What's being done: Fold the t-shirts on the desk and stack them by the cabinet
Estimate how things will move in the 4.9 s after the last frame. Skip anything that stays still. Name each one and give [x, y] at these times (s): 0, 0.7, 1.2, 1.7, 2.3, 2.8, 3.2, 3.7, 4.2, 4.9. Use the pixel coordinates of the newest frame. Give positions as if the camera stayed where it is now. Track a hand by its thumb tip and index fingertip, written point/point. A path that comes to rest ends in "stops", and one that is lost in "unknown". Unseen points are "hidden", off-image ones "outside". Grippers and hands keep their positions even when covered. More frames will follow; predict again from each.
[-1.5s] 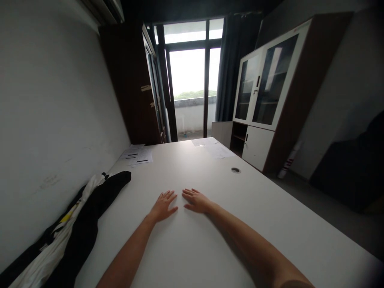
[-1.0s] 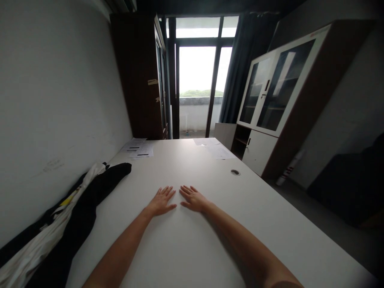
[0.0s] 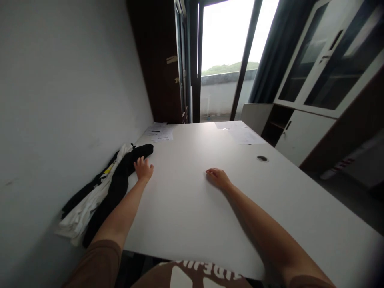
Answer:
black t-shirt with pink lettering: [118, 186] [146, 187] [157, 186] [174, 184] [182, 190] [189, 185] [184, 178] [185, 179] [191, 187] [200, 191]
left hand: [152, 166]/[150, 160] [179, 177]/[181, 175] [168, 169]/[167, 165] [185, 187]/[184, 186] [186, 165]/[181, 164] [183, 155]/[183, 156] unknown
right hand: [207, 172]/[205, 174] [207, 173]/[204, 174] [203, 173]/[200, 174] [183, 163]/[185, 163] [198, 162]/[196, 166] [221, 160]/[220, 160] [222, 162]/[223, 159] [197, 161]/[203, 161] [197, 161]/[196, 161] [250, 156]/[250, 155]

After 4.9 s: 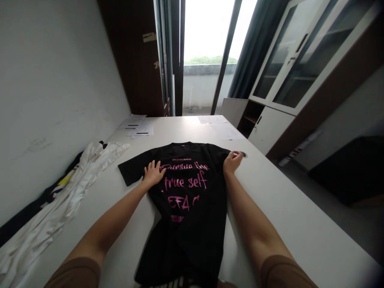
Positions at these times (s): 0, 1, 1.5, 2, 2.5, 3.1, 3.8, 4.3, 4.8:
black t-shirt with pink lettering: [185, 196] [178, 193] [177, 193] [172, 187] [177, 188] [177, 189] [176, 184] [173, 187] [177, 190]
left hand: [165, 169]/[160, 162] [138, 156]/[133, 152] [124, 152]/[121, 150] [130, 147]/[129, 144] [160, 145]/[160, 144] [166, 145]/[164, 144] [170, 146]/[168, 141] [178, 182]/[183, 174] [125, 211]/[127, 196]
right hand: [234, 154]/[234, 152] [225, 151]/[232, 147] [227, 146]/[224, 146] [229, 152]/[227, 150] [201, 143]/[204, 139] [198, 142]/[199, 143] [188, 170]/[187, 171] [215, 209]/[207, 209] unknown

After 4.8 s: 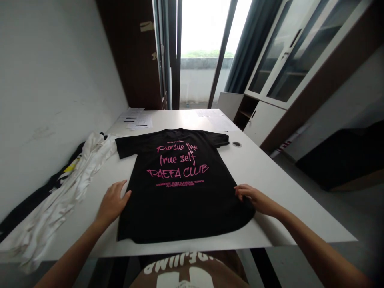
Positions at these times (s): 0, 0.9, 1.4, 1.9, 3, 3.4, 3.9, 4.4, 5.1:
left hand: [132, 193]/[133, 180] [124, 232]/[128, 219] [156, 176]/[158, 172] [160, 153]/[156, 149] [159, 145]/[155, 140] [151, 139]/[149, 137] [148, 137]/[149, 137] [149, 134]/[150, 134] [138, 141]/[136, 137]

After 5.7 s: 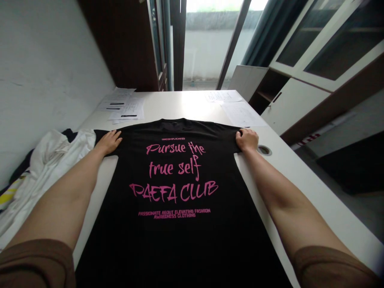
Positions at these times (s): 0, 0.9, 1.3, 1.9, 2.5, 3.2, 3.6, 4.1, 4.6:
left hand: [122, 139]/[120, 132] [109, 216]/[108, 202] [102, 225]/[101, 210] outside/[281, 273] outside outside/[294, 287] outside outside outside/[294, 287]
right hand: [238, 132]/[240, 130] [246, 136]/[243, 134] [248, 136]/[247, 131] [245, 135]/[241, 128] [247, 129]/[243, 126] [253, 132]/[255, 130] [242, 138]/[236, 135] [238, 137]/[239, 140] [246, 136]/[251, 130]

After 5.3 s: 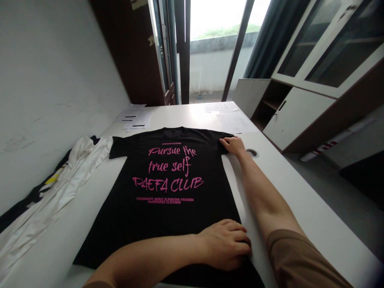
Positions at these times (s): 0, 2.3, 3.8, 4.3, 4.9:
left hand: [245, 261]/[248, 255] outside/[259, 287] [249, 279]/[256, 272] stops
right hand: [221, 139]/[223, 143] [231, 137]/[231, 135] [234, 135]/[234, 133] [232, 135]/[230, 133] [229, 137]/[230, 132]

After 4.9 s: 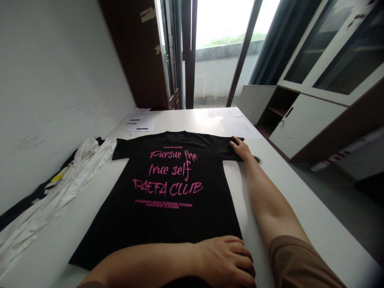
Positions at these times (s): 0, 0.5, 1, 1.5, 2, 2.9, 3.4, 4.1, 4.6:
black t-shirt with pink lettering: [168, 189] [167, 187] [161, 190] [152, 189] [147, 187] [146, 187] [146, 187] [149, 187] [152, 186]
left hand: outside/[252, 287] [239, 284]/[237, 282] [197, 272]/[200, 272] [160, 265]/[165, 264] [144, 264]/[148, 258] [148, 266]/[151, 257] [158, 254]/[154, 251] [161, 254]/[169, 241] [166, 257]/[179, 232]
right hand: [231, 142]/[232, 137] [234, 136]/[233, 135] [215, 119]/[217, 122] [179, 120]/[186, 120] [162, 127]/[171, 126] [154, 148]/[161, 143] [158, 143]/[160, 144] [174, 140]/[176, 137] [184, 138]/[189, 134]

